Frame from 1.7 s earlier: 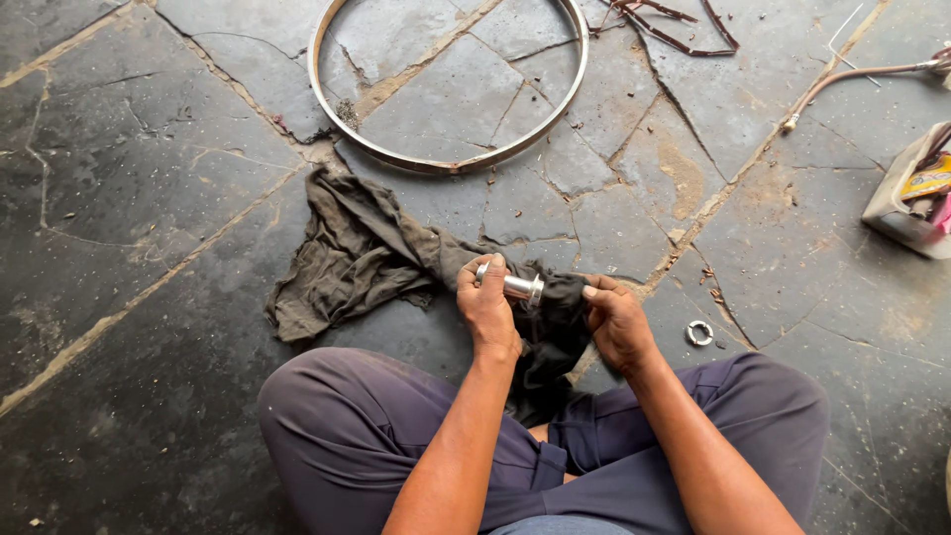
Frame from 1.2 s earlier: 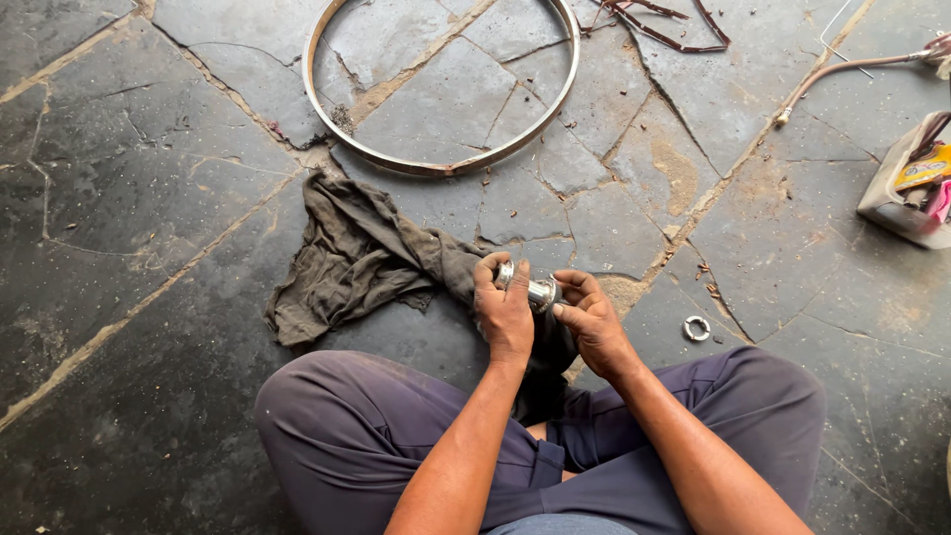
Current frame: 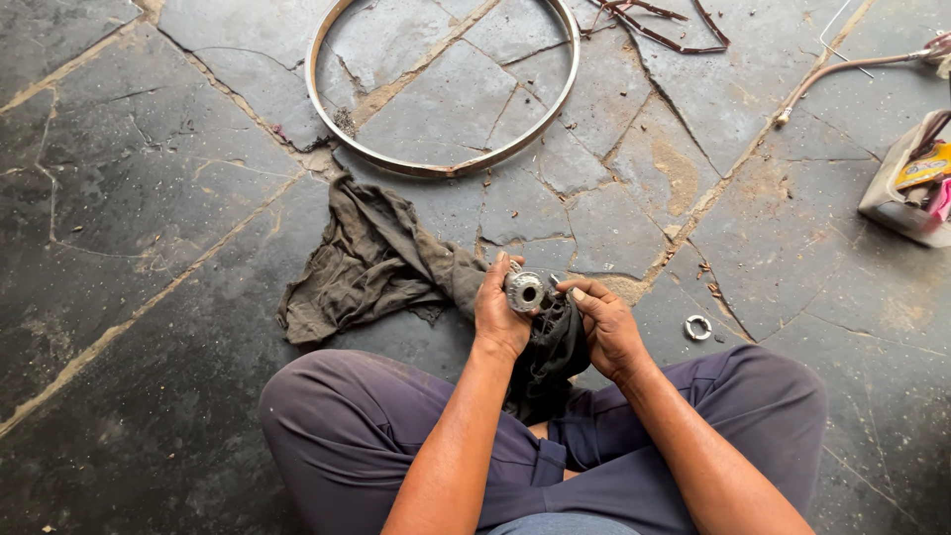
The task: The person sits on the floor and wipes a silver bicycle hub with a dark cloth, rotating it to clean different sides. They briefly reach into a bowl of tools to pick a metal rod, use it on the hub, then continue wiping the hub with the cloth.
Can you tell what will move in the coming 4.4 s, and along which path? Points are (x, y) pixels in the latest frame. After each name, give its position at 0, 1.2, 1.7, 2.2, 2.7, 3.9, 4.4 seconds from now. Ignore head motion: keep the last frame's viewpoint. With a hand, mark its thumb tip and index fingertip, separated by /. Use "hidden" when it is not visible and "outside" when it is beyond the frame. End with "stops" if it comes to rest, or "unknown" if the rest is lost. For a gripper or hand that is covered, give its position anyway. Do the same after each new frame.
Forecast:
silver bicycle hub: (523, 288) (527, 285) (538, 289) (541, 293) (541, 297) (537, 288) (558, 285)
left hand: (499, 255)/(517, 261) (506, 255)/(516, 261) (525, 257)/(524, 266) (534, 259)/(533, 265) (522, 260)/(530, 271) (521, 259)/(524, 264) (546, 253)/(543, 259)
right hand: (577, 294)/(563, 285) (583, 291)/(567, 279) (566, 307)/(556, 282) (573, 308)/(560, 293) (573, 309)/(560, 292) (565, 314)/(553, 299) (590, 289)/(569, 277)

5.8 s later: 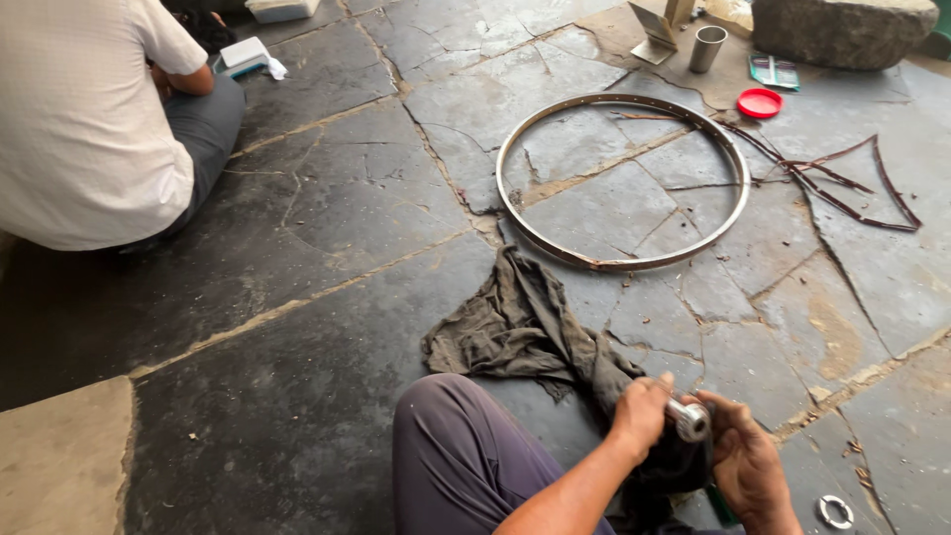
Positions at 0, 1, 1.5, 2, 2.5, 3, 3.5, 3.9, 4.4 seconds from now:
silver bicycle hub: (682, 415) (698, 404) (785, 439) (742, 425) (702, 405) (701, 412) (623, 382) (641, 391) (631, 393)
left hand: (675, 365)/(680, 391) (723, 408)/(694, 377) (697, 378)/(683, 371) (745, 448)/(735, 401) (720, 405)/(706, 384) (705, 377)/(699, 381) (610, 343)/(629, 366) (623, 345)/(624, 370) (621, 345)/(633, 369)
right hand: (738, 400)/(697, 391) (678, 415)/(680, 412) (732, 426)/(729, 411) (722, 425)/(713, 412) (693, 422)/(689, 404) (742, 416)/(693, 402) (713, 425)/(677, 409) (704, 421)/(692, 411) (701, 437)/(714, 438)

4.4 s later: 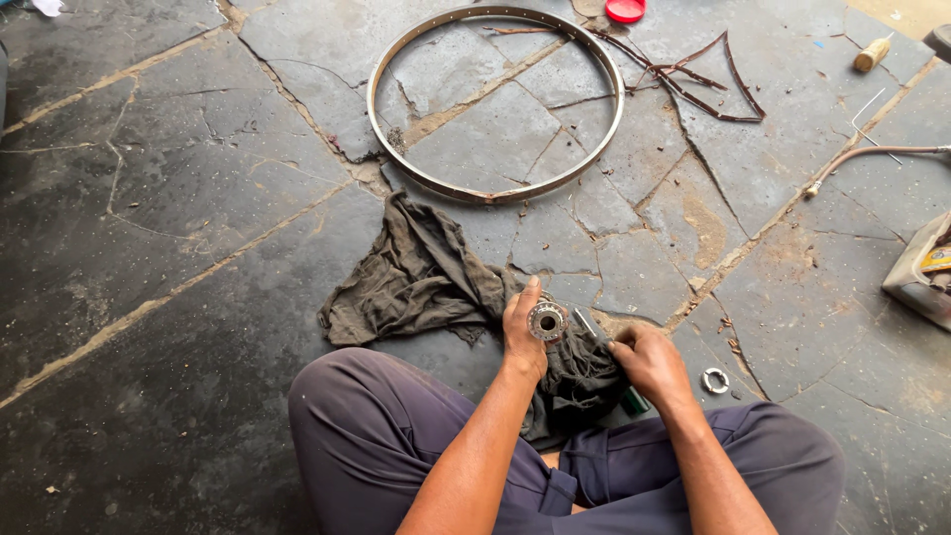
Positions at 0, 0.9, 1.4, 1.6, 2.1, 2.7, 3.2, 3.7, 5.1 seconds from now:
silver bicycle hub: (545, 318) (553, 323) (560, 331) (582, 353) (600, 313) (538, 320) (529, 310) (536, 312) (617, 242)
left hand: (529, 276)/(544, 296) (538, 281)/(554, 298) (555, 289)/(570, 304) (591, 296)/(594, 310) (553, 285)/(581, 297) (521, 282)/(526, 293) (497, 271)/(516, 282) (503, 272)/(527, 285) (641, 258)/(623, 222)
right hand: (611, 342)/(621, 340) (605, 341)/(600, 348) (620, 330)/(611, 302) (598, 339)/(592, 309) (624, 315)/(626, 305) (570, 365)/(568, 327) (600, 336)/(597, 316) (561, 366)/(557, 332) (517, 386)/(510, 376)

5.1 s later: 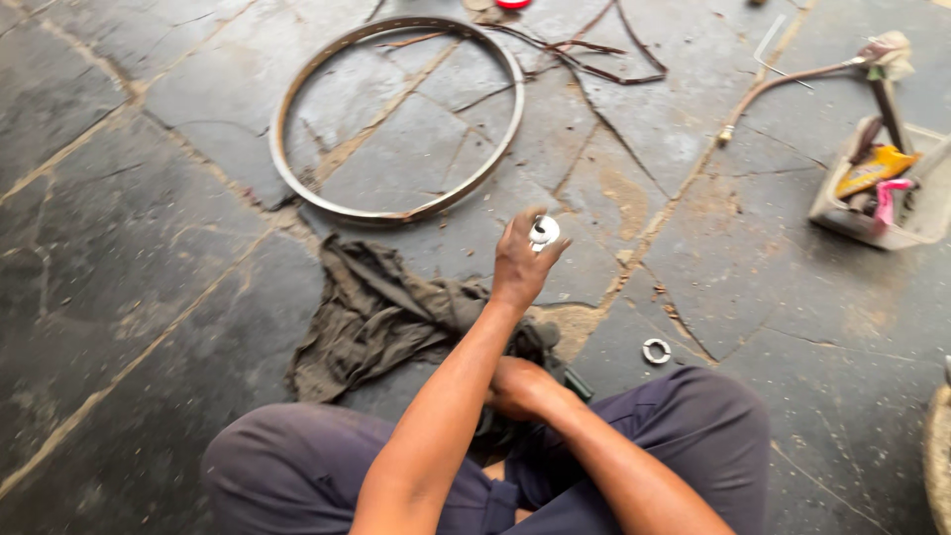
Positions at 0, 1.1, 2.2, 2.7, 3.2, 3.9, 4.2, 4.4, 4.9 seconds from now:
silver bicycle hub: (542, 232) (485, 264) (474, 318) (468, 314) (466, 313) (477, 313) (476, 310) (472, 318) (474, 321)
left hand: (569, 242)/(544, 211) (458, 223)/(470, 228) (440, 295)/(461, 295) (433, 296)/(465, 296) (430, 301)/(463, 298) (457, 291)/(461, 281) (452, 290)/(462, 286) (434, 292)/(456, 290) (428, 288)/(456, 291)
right hand: (480, 393)/(473, 384) (470, 383)/(472, 371) (490, 363)/(486, 342) (499, 348)/(499, 337) (492, 367)/(479, 333) (506, 349)/(495, 336) (526, 337)/(499, 334) (500, 362)/(493, 343) (523, 332)/(517, 334)

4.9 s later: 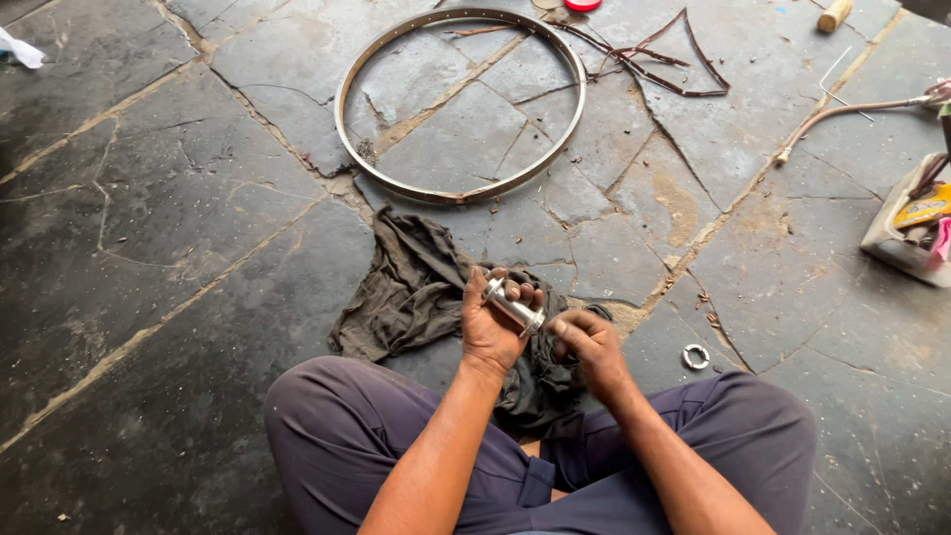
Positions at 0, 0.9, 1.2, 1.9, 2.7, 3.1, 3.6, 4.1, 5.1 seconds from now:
silver bicycle hub: (514, 306) (511, 298) (514, 296) (552, 303) (552, 310) (553, 315) (551, 323) (539, 310) (560, 328)
left hand: (473, 269)/(499, 276) (472, 266)/(493, 271) (476, 268)/(494, 269) (531, 274)/(537, 282) (562, 298)/(538, 287) (556, 293)/(541, 300) (559, 301)/(543, 298) (521, 277)/(528, 285) (574, 347)/(567, 347)
right hand: (559, 323)/(551, 325) (602, 295)/(586, 299) (549, 347)/(544, 311) (586, 320)/(584, 308) (572, 330)/(572, 320) (575, 326)/(570, 319) (574, 327)/(565, 323) (596, 317)/(576, 302) (590, 317)/(586, 307)

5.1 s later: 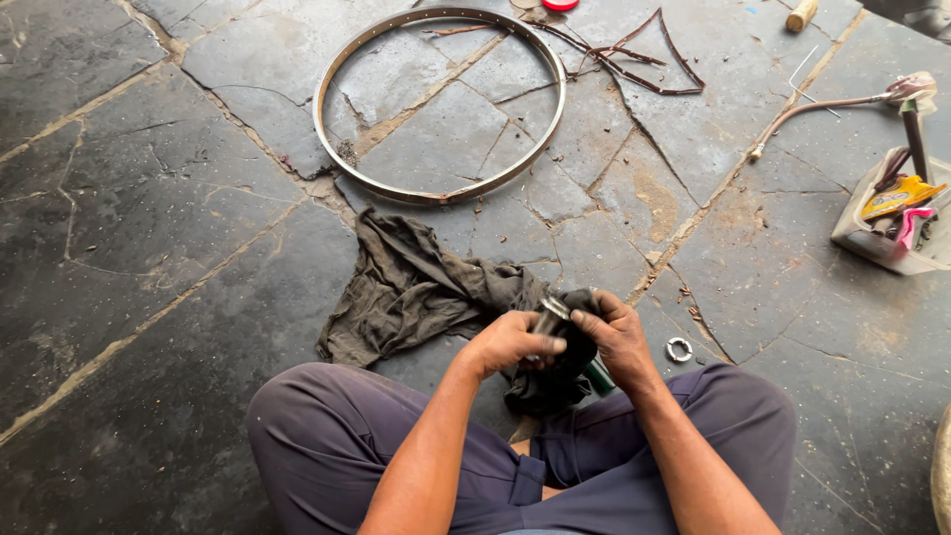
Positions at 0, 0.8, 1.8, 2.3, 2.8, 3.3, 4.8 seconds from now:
silver bicycle hub: (547, 325) (509, 288) (506, 306) (500, 302) (501, 302) (479, 296) (483, 295)
left hand: (562, 344)/(555, 344) (504, 273)/(530, 283) (528, 297)/(540, 303) (509, 284)/(527, 303) (507, 281)/(519, 301) (451, 271)/(494, 291) (459, 274)/(506, 291)
right hand: (576, 314)/(573, 304) (531, 345)/(533, 317) (551, 343)/(531, 327) (522, 359)/(517, 334) (551, 342)/(525, 329) (592, 301)/(565, 300) (577, 314)/(551, 306)

